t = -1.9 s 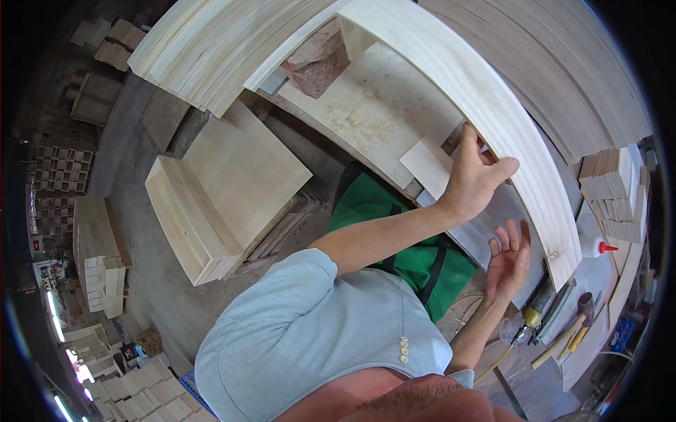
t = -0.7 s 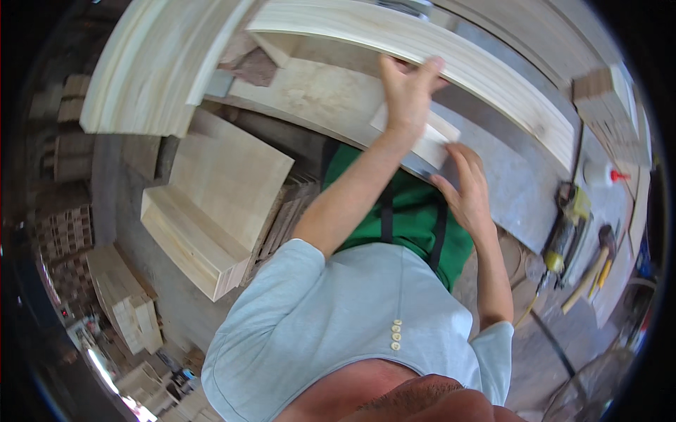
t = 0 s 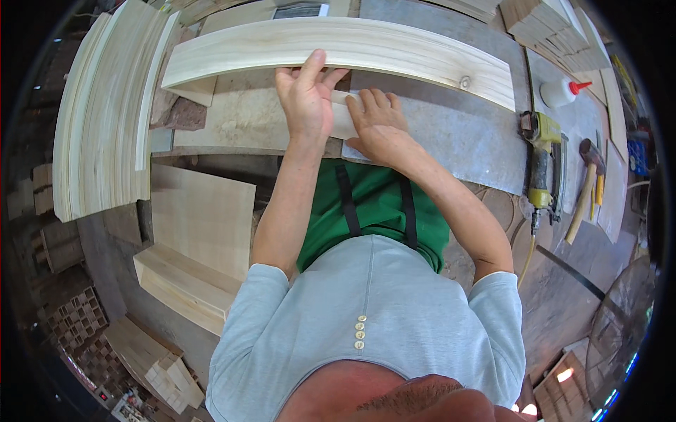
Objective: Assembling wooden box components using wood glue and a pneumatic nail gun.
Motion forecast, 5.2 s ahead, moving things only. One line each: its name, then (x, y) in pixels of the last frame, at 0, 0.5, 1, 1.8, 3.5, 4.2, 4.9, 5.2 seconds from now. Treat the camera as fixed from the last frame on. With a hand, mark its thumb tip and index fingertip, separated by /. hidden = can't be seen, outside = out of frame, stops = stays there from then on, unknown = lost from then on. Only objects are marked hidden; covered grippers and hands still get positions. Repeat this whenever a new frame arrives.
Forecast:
long knotted wooden plank with attached end piece: (336, 44) (342, 43) (332, 45) (375, 62) (444, 71) (444, 75) (450, 76) (450, 76)
short rectangular wooden board: (342, 114) (463, 143) (491, 156) (523, 156) (510, 113) (489, 131) (487, 133) hidden
left hand: (318, 53)/(306, 44) (308, 53)/(301, 41) (316, 61)/(306, 51) (394, 97)/(410, 97) (485, 112)/(486, 99) (481, 111)/(481, 98) (484, 198)/(497, 158) (493, 140)/(532, 108)
right hand: (354, 140)/(352, 100) (473, 150)/(458, 142) (522, 158)/(490, 137) (549, 160)/(516, 132) (490, 127)/(509, 108) (478, 128)/(499, 107) stops

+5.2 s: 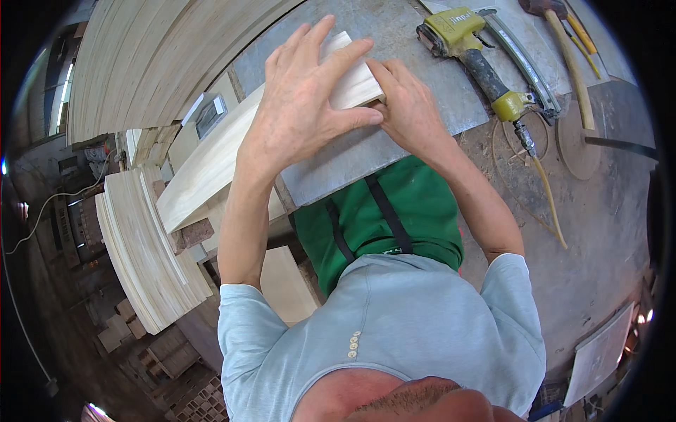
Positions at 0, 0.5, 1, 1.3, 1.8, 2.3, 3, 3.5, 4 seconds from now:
long knotted wooden plank with attached end piece: (243, 132) (245, 130) (246, 130) (240, 140) (231, 151) (229, 151) (229, 150) (227, 148) (266, 131)
short rectangular wooden board: hidden hidden hidden (386, 106) (377, 115) (383, 115) (379, 118) (376, 115) (378, 83)
olive-green pneumatic nail gun: (478, 63) (478, 63) (478, 63) (478, 63) (506, 32) (443, 64) (427, 62) (454, 40) (504, 37)
left hand: (370, 112)/(369, 42) (367, 105)/(363, 51) (369, 102)/(367, 52) (369, 98)/(366, 50) (376, 92)/(369, 46) (391, 90)/(381, 44) (388, 90)/(376, 44) (375, 91)/(366, 44) (334, 46)/(335, 48)
right hand: (376, 103)/(372, 63) (374, 99)/(370, 62) (377, 101)/(374, 62) (452, 62)/(464, 21) (493, 30)/(505, 27) (475, 80)/(501, 66) (461, 78)/(490, 66) (476, 67)/(497, 59) (492, 66)/(497, 57)

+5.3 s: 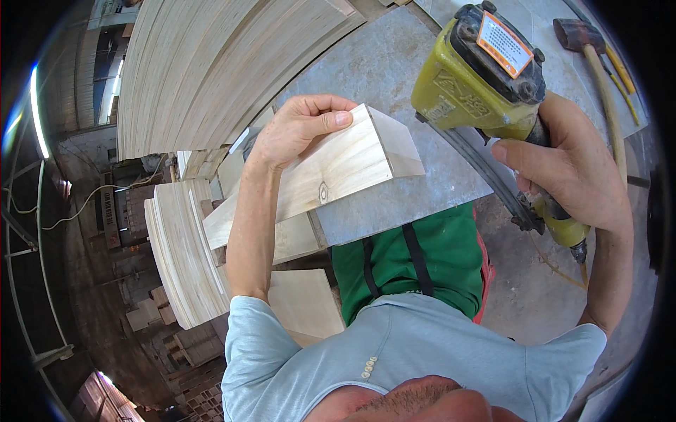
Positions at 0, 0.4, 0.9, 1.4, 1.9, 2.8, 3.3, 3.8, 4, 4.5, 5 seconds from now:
long knotted wooden plank with attached end piece: (296, 185) (298, 184) (299, 186) (307, 187) (309, 186) (308, 184) (310, 183) (311, 182) (279, 192) (276, 187) (188, 245)
short rectangular wooden board: (397, 145) (397, 143) (396, 141) (409, 175) (404, 177) (403, 177) (406, 177) (405, 176) (401, 174) (401, 174) (217, 285)
olive-green pneumatic nail gun: (502, 116) (498, 112) (450, 70) (411, 58) (382, 57) (407, 64) (405, 86) (491, 49) (540, 69) (527, 99) (511, 114)
left hand: (352, 114)/(361, 111) (354, 113)/(362, 111) (360, 112)/(371, 108) (374, 109)/(377, 102) (374, 109)/(378, 104) (374, 106)/(372, 105) (375, 108)/(377, 102) (372, 106)/(363, 93) (324, 181)/(301, 122) (280, 228)/(257, 179) (155, 225)/(143, 189)
right hand: (498, 150)/(496, 118) (494, 146)/(492, 119) (439, 98)/(461, 78) (393, 89)/(424, 47) (361, 94)/(398, 44) (385, 95)/(412, 51) (392, 136)/(406, 82) (484, 96)/(492, 62) (533, 90)/(544, 76) (525, 114)/(531, 75) (496, 129)/(502, 94)

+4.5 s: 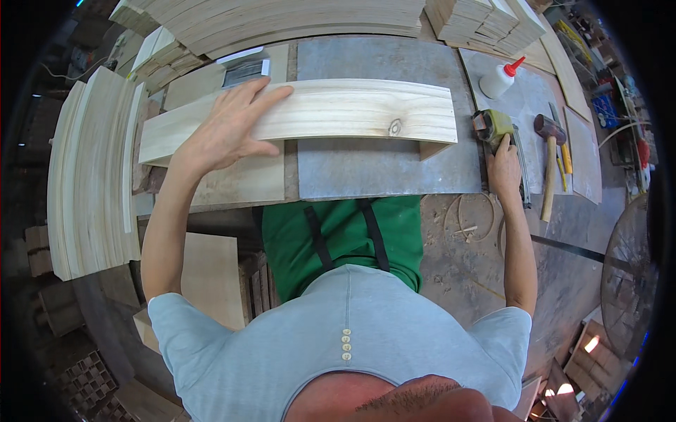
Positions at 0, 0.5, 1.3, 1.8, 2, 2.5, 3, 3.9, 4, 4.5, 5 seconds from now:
long knotted wooden plank with attached end piece: (296, 109) (157, 116) (326, 143) stops
short rectangular wooden board: (433, 149) (201, 186) (477, 132) (467, 130) stops
olive-green pneumatic nail gun: (499, 148) (496, 150) (502, 162) stops
white glue bottle with red nozzle: (497, 80) (497, 80) (497, 80) (497, 80) (497, 80) (498, 76) (505, 147) (568, 142) (560, 130) (546, 114) (545, 110)
left hand: (273, 155)/(285, 88) (183, 35)/outside (305, 151)/(315, 142) (325, 210)/(333, 204) (319, 217)/(326, 210) (322, 230)/(326, 223) (432, 209)/(425, 142) (453, 169)/(445, 98) (453, 170)/(450, 97) (449, 165)/(448, 105) (449, 164)/(450, 108)
right hand: (493, 156)/(510, 136) (485, 154)/(497, 136) (458, 166)/(457, 165) (463, 169)/(468, 157) (511, 128)/(520, 119) (498, 84)/(500, 80) (525, 174)/(536, 129) (580, 168)/(583, 138) (569, 142)/(575, 125) (550, 120)/(563, 108) (546, 119)/(564, 101)

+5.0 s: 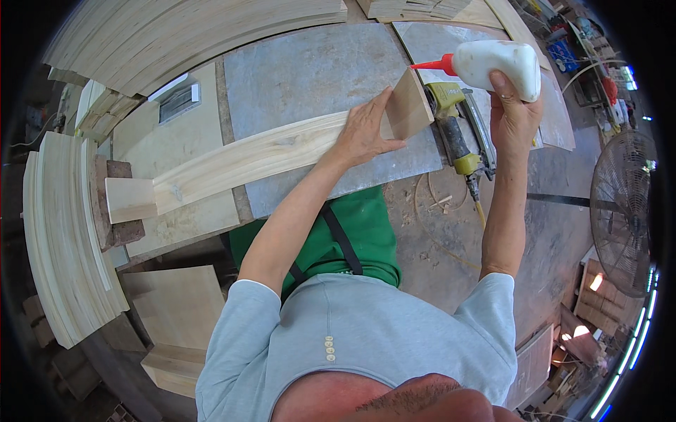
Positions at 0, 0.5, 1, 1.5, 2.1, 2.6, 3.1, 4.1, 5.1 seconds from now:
long knotted wooden plank with attached end piece: (269, 151) (269, 151) (269, 151) (246, 152) (239, 154) (244, 151) (244, 152) (267, 149) (261, 167)
short rectangular wooden board: (409, 105) (409, 105) (409, 105) (373, 133) (355, 134) (360, 129) (373, 124) (383, 133) (413, 124)
white glue bottle with red nozzle: (491, 68) (508, 99) (537, 115) (135, 113) (99, 171) (99, 163) (101, 136) hidden (287, 59)
right hand: (496, 76)/(514, 53) (512, 112)/(530, 83) (553, 135)/(544, 97) (124, 144)/(117, 90) (98, 186)/(83, 158) (99, 180)/(84, 152) (98, 152)/(89, 125) (268, 47)/(266, 30) (266, 171)/(250, 152)

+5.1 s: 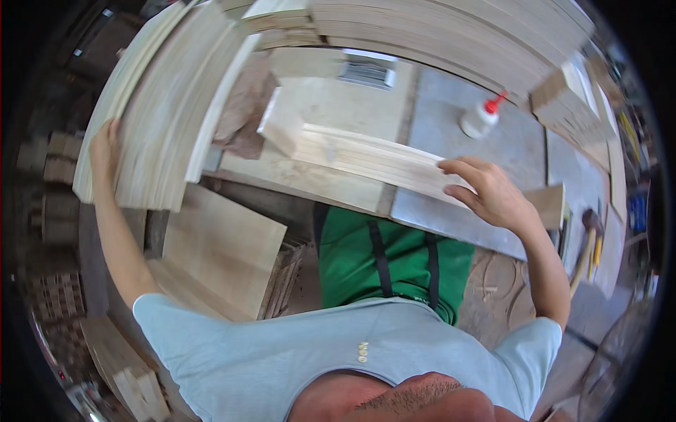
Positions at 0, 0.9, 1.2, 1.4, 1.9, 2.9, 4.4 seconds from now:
long plain pale wooden plank: (121, 90) (484, 152) (467, 152) (474, 152) (477, 154) (517, 169) (482, 157)
left hand: (114, 121)/(113, 118) (337, 147)/(361, 125) (359, 157)/(390, 98) (359, 159)/(388, 95) (370, 161)/(399, 98) (542, 224)/(565, 183) (546, 220)/(562, 182)
right hand: (451, 190)/(446, 167) (530, 177)/(512, 153) (493, 169)/(480, 150) (489, 164)/(478, 145) (492, 165)/(480, 147) (535, 222)/(551, 213) (551, 232)/(565, 223)

